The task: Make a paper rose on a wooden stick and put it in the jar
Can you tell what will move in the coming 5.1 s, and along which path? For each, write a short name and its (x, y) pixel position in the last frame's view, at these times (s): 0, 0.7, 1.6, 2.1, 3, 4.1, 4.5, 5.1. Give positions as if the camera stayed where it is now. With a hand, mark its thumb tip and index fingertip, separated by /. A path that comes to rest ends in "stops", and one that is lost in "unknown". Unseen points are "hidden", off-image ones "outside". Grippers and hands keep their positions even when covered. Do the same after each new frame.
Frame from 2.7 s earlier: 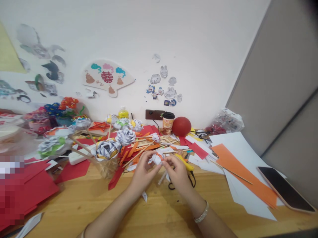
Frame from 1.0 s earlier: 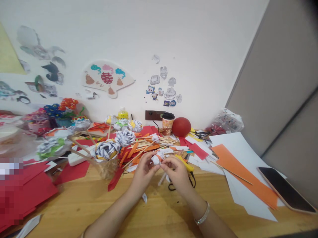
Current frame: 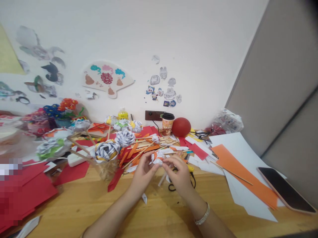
left hand: (159, 163)/(155, 154) (157, 164)/(155, 154) (156, 161)/(153, 151) (160, 165)/(156, 155) (158, 165)/(155, 155) (157, 165)/(156, 153) (163, 171)/(158, 153) (157, 171)/(161, 157)
right hand: (164, 164)/(162, 163) (163, 167)/(158, 167) (165, 164)/(162, 165) (165, 165)/(163, 165) (162, 166)/(163, 167) (165, 160)/(163, 154) (163, 163)/(162, 157) (165, 165)/(162, 166)

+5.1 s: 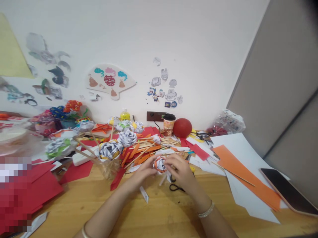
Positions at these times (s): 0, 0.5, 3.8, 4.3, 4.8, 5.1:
left hand: (158, 170)/(162, 157) (154, 161)/(160, 155) unknown

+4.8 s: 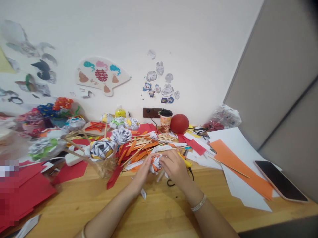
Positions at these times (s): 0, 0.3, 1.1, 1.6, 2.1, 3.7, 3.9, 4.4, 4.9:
orange and white paper rose: (156, 163) (155, 165) (149, 161) (151, 167) (151, 166) stops
left hand: (151, 156)/(157, 155) (150, 156)/(158, 157) (148, 154)/(151, 151) (151, 159)/(156, 158) (150, 157)/(154, 156) stops

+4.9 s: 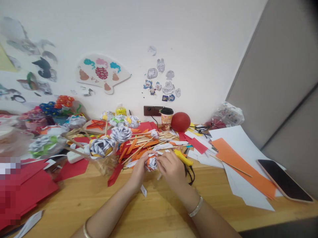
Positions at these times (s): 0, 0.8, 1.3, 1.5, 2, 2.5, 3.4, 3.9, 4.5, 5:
orange and white paper rose: (152, 162) (152, 161) (153, 162) (153, 163) (152, 162) (150, 164) (151, 165) (151, 165) (150, 166) (150, 169)
right hand: (159, 160)/(157, 162) (159, 160)/(158, 161) (160, 160)/(158, 162) (158, 160)/(160, 161) (159, 160)/(157, 163) (157, 160)/(158, 160) (155, 166)/(157, 160) (157, 161)/(158, 158) (155, 168)/(153, 168) (154, 170)/(154, 171)

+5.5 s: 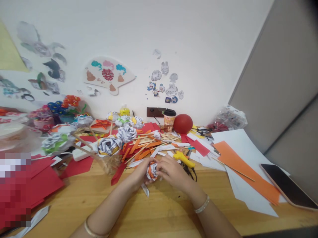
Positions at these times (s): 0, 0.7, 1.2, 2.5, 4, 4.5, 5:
orange and white paper rose: (153, 171) (153, 170) (154, 169) (154, 167) (155, 161) (155, 164) (154, 170)
left hand: (155, 162)/(159, 162) (154, 161)/(159, 162) (157, 160)/(158, 161) (155, 159)/(157, 159) (153, 157)/(156, 154) (154, 158)/(156, 156) (155, 166)/(158, 163)
right hand: (156, 173)/(158, 174) (156, 172)/(157, 174) (157, 167)/(158, 171) (157, 170)/(155, 170) (160, 163)/(161, 169) (161, 165)/(157, 165) (157, 166)/(157, 168)

